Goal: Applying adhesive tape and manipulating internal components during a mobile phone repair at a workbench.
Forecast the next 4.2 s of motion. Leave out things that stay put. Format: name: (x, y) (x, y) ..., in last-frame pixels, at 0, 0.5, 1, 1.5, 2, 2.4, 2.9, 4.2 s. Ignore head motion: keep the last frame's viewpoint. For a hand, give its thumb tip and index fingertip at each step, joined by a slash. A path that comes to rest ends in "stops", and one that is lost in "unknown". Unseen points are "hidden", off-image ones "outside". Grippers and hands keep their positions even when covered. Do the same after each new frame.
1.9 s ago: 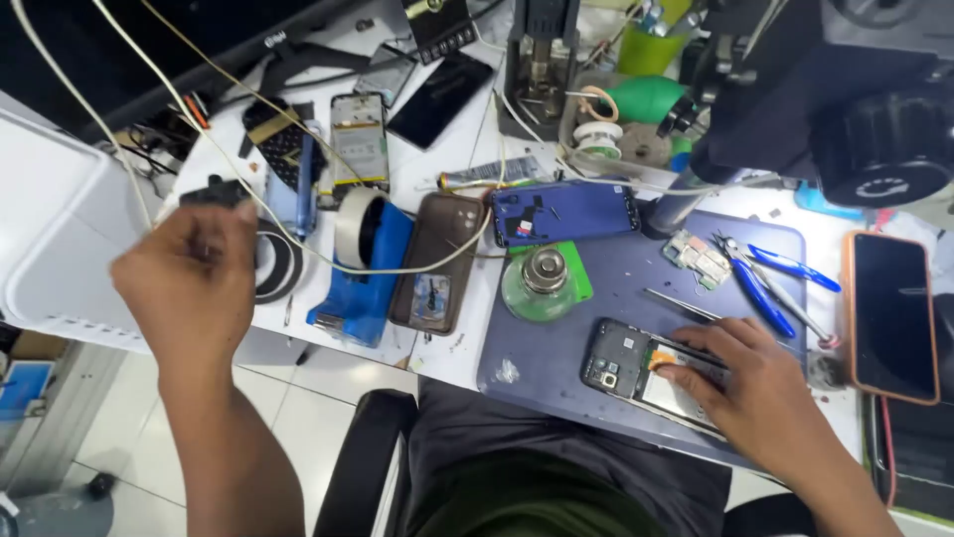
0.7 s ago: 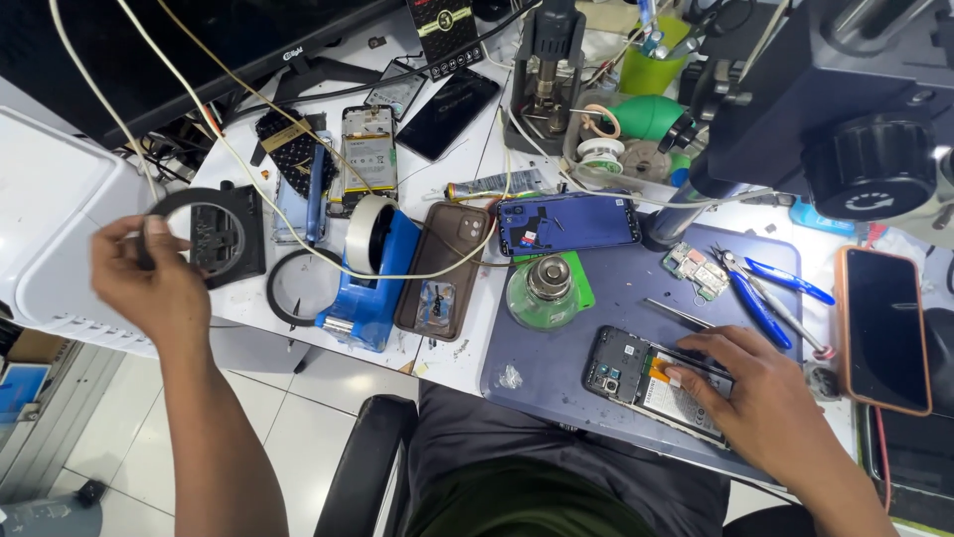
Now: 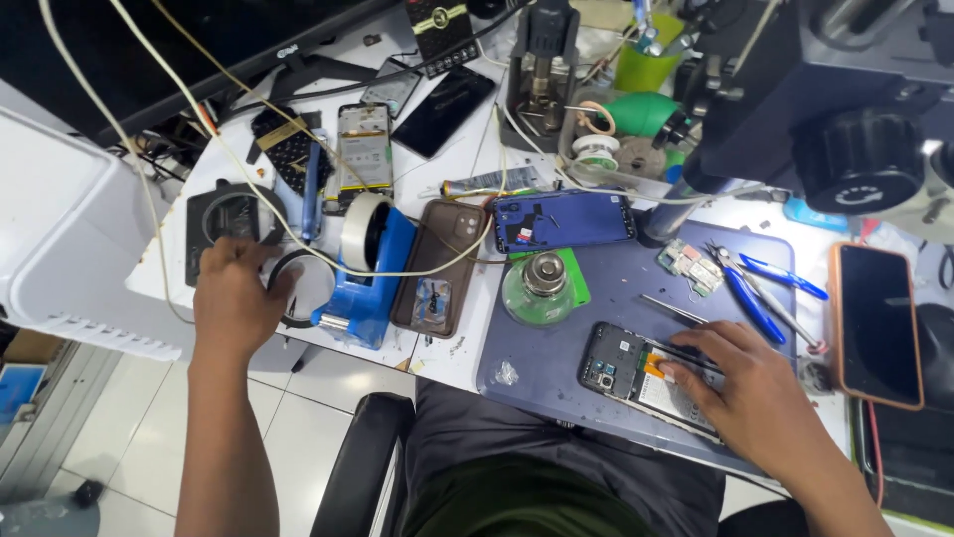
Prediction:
thin black tape roll: (303, 288) (456, 342) (652, 417) (631, 401) (615, 418) (622, 407) (600, 419) (364, 341)
left hand: (295, 269)/(276, 250) (438, 367)/(457, 358) (620, 426)/(632, 404) (612, 426)/(628, 405) (605, 424)/(615, 400) (265, 203)/(267, 208) (602, 419)/(609, 403) (295, 304)/(286, 318)
right hand: (668, 370)/(671, 344) (669, 370)/(673, 344) (662, 434)/(664, 402) (652, 427)/(652, 405) (643, 431)/(646, 409) (671, 414)/(678, 403) (627, 441)/(628, 404) (637, 406)/(633, 375)

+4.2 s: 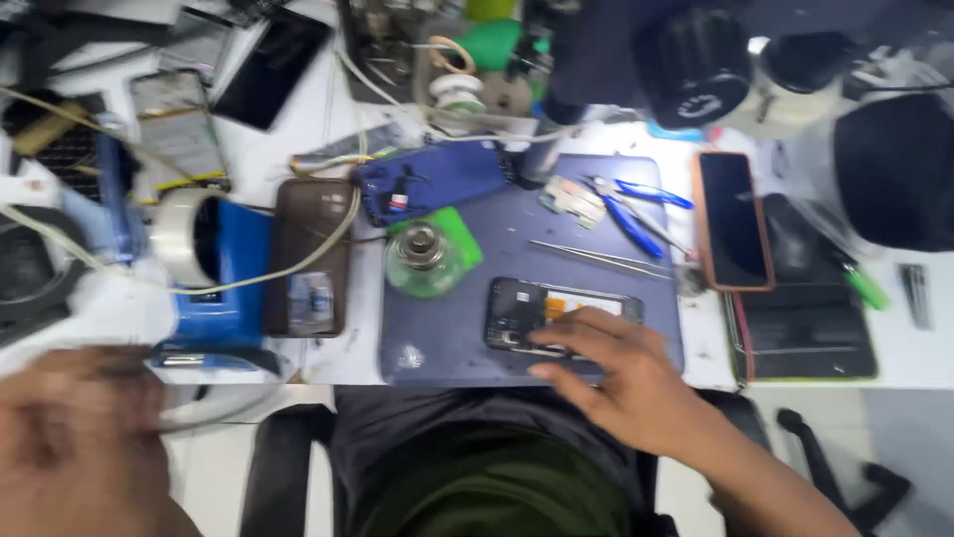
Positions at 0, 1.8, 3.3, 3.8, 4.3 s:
wide black tape roll: (27, 261) (449, 422) (471, 406) (472, 416) (486, 416)
thin black tape roll: (209, 388) (144, 287) stops
opened phone with exposed battery: (563, 321) (563, 321) (563, 325) (588, 322) (591, 318)
left hand: (98, 366)/(91, 388) (430, 409)/(442, 384) (486, 381)/(487, 374) (488, 376)/(487, 366) (496, 376)/(504, 365)
right hand: (538, 371)/(531, 339) (551, 383)/(544, 356) (519, 375)/(528, 320) (592, 313)/(601, 268) (614, 227)/(633, 180)

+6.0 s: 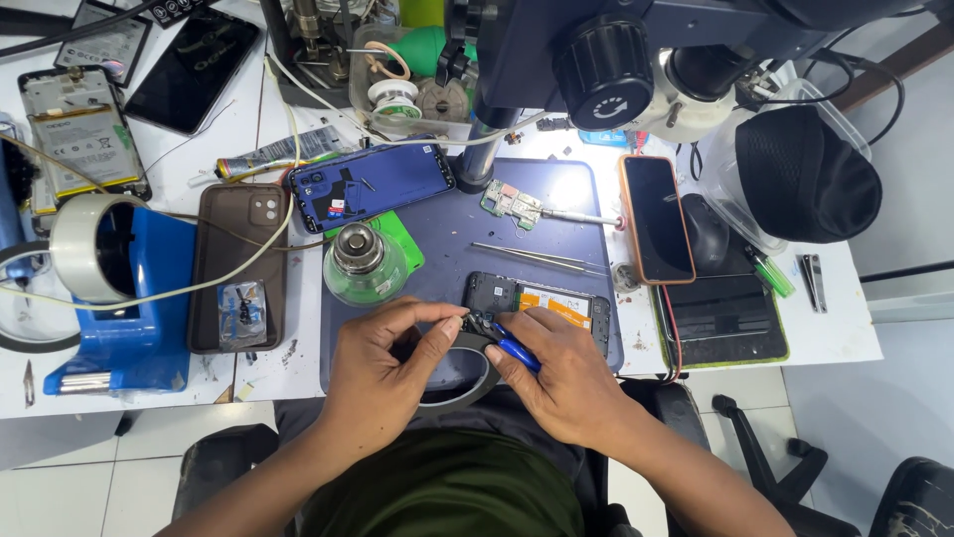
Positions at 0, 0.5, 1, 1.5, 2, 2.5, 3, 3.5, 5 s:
wide black tape roll: (446, 373) (445, 372) (438, 369) (425, 371) (423, 371) (438, 368) (445, 379) (446, 379) (441, 369)
blue-handled cutters: (504, 339) (503, 339) (517, 322) (549, 274) (562, 274) (541, 324) (500, 345) (500, 343) (568, 297)
left hand: (454, 323)/(467, 317) (452, 323)/(465, 320) (446, 319)/(458, 315) (438, 324)/(448, 320) (436, 323)/(446, 318) (441, 323)/(456, 315) stops
right hand: (494, 352)/(493, 325) (492, 354)/(493, 325) (500, 319)/(514, 286) (524, 296)/(510, 253) (544, 297)/(520, 263) (515, 330)/(517, 298) (483, 358)/(485, 319) (484, 357)/(486, 317) (551, 307)/(541, 263)

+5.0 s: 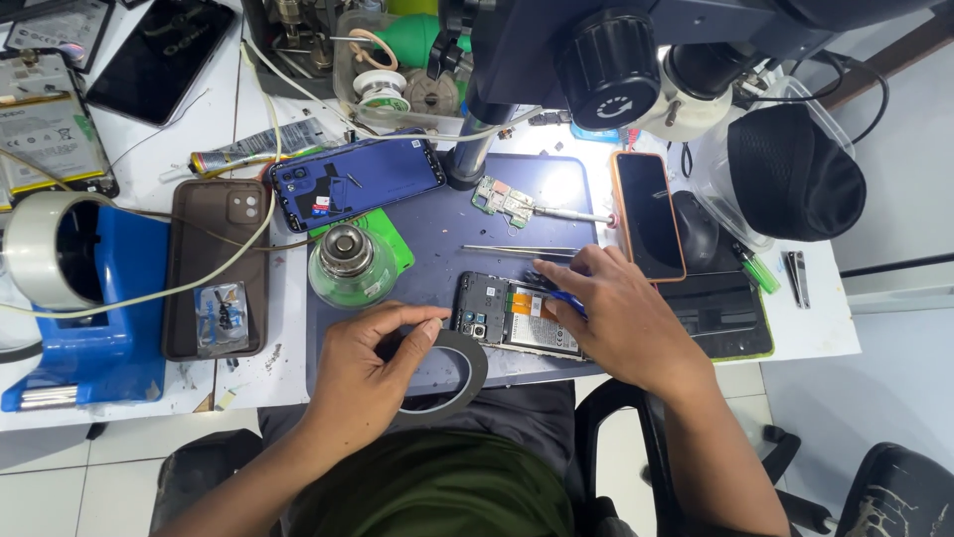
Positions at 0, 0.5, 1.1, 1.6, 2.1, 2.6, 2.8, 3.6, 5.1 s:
wide black tape roll: (435, 373) (435, 375) (435, 377) (449, 384) (446, 386) (446, 390) (444, 389) (43, 72) (175, 107)
blue-handled cutters: (563, 297) (573, 287) (570, 289) (518, 331) (506, 337) (506, 337) (505, 338) (531, 298) (538, 286)
left hand: (434, 326)/(451, 316) (438, 329)/(452, 321) (438, 330)/(453, 322) (432, 325)/(450, 303) (433, 328)/(454, 309) (437, 330)/(458, 311) (438, 330)/(459, 314) (69, 79)/outside (490, 285)/(496, 277)
right hand: (546, 307)/(536, 262) (556, 300)/(555, 276) (561, 317)/(536, 269) (500, 348)/(494, 301) (485, 354)/(490, 313) (485, 356)/(492, 316) (484, 358)/(491, 312) (506, 305)/(511, 268) (523, 329)/(503, 290)

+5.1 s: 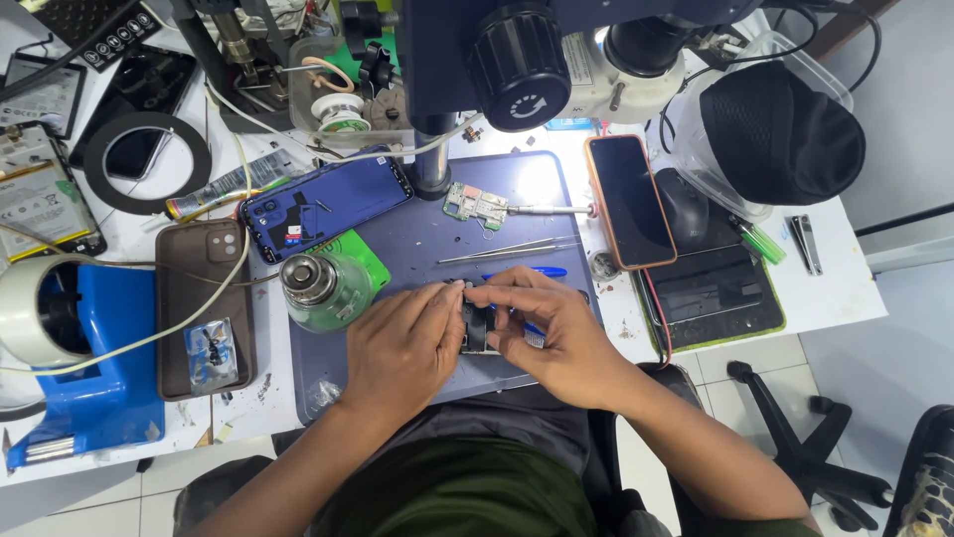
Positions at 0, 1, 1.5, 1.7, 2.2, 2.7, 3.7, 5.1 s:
metal tweezers: (507, 251) (507, 251) (540, 233) (537, 265) (536, 276) (536, 275) (543, 266) (553, 231)
left hand: (456, 297)/(462, 287) (433, 298)/(444, 295) (433, 296)/(444, 291) (447, 329)/(457, 314) (449, 346)/(458, 328) (446, 344)/(460, 326) (433, 309)/(440, 298) (458, 368)/(453, 281)
right hand: (495, 337)/(470, 300) (521, 258)/(504, 236) (565, 232)/(556, 232) (527, 294)/(537, 283) (523, 285)/(515, 286) (517, 287)/(514, 287) (514, 288)/(512, 281) (517, 253)/(519, 244)

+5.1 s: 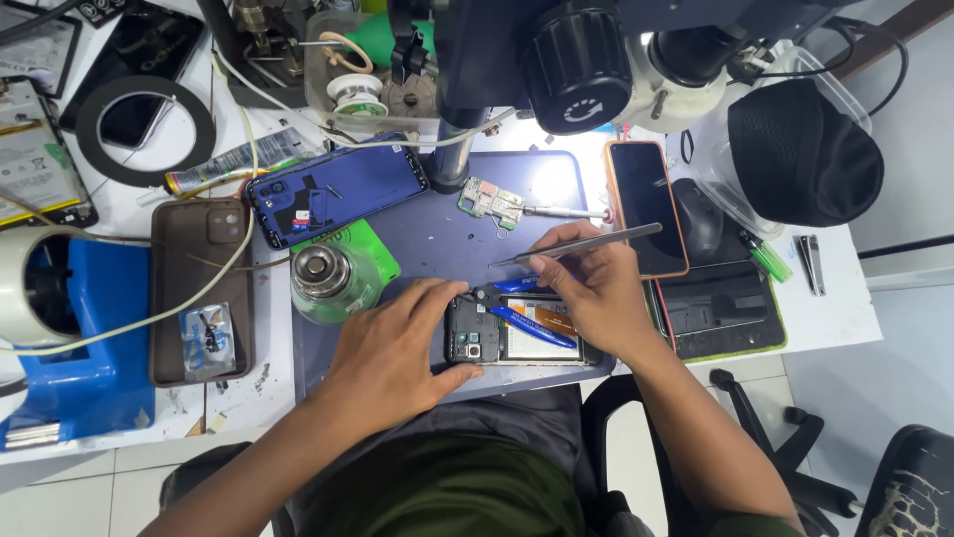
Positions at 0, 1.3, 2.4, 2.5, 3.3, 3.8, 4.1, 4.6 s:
blue-handled cutters: (517, 306) (517, 306) (629, 284) (624, 286) (630, 288) (580, 298) stops
metal tweezers: (578, 243) (569, 228) (613, 234) stops
left hand: (464, 373)/(466, 284) (475, 322)/(478, 314) (485, 258)/(486, 265) (483, 265)/(480, 272) (492, 256)/(484, 265) (488, 240)/(501, 249) stops
right hand: (534, 260)/(536, 250) (546, 263)/(559, 237) (610, 312)/(604, 259) (603, 315)/(599, 261) (598, 314)/(595, 256) (540, 314)/(541, 248) stops

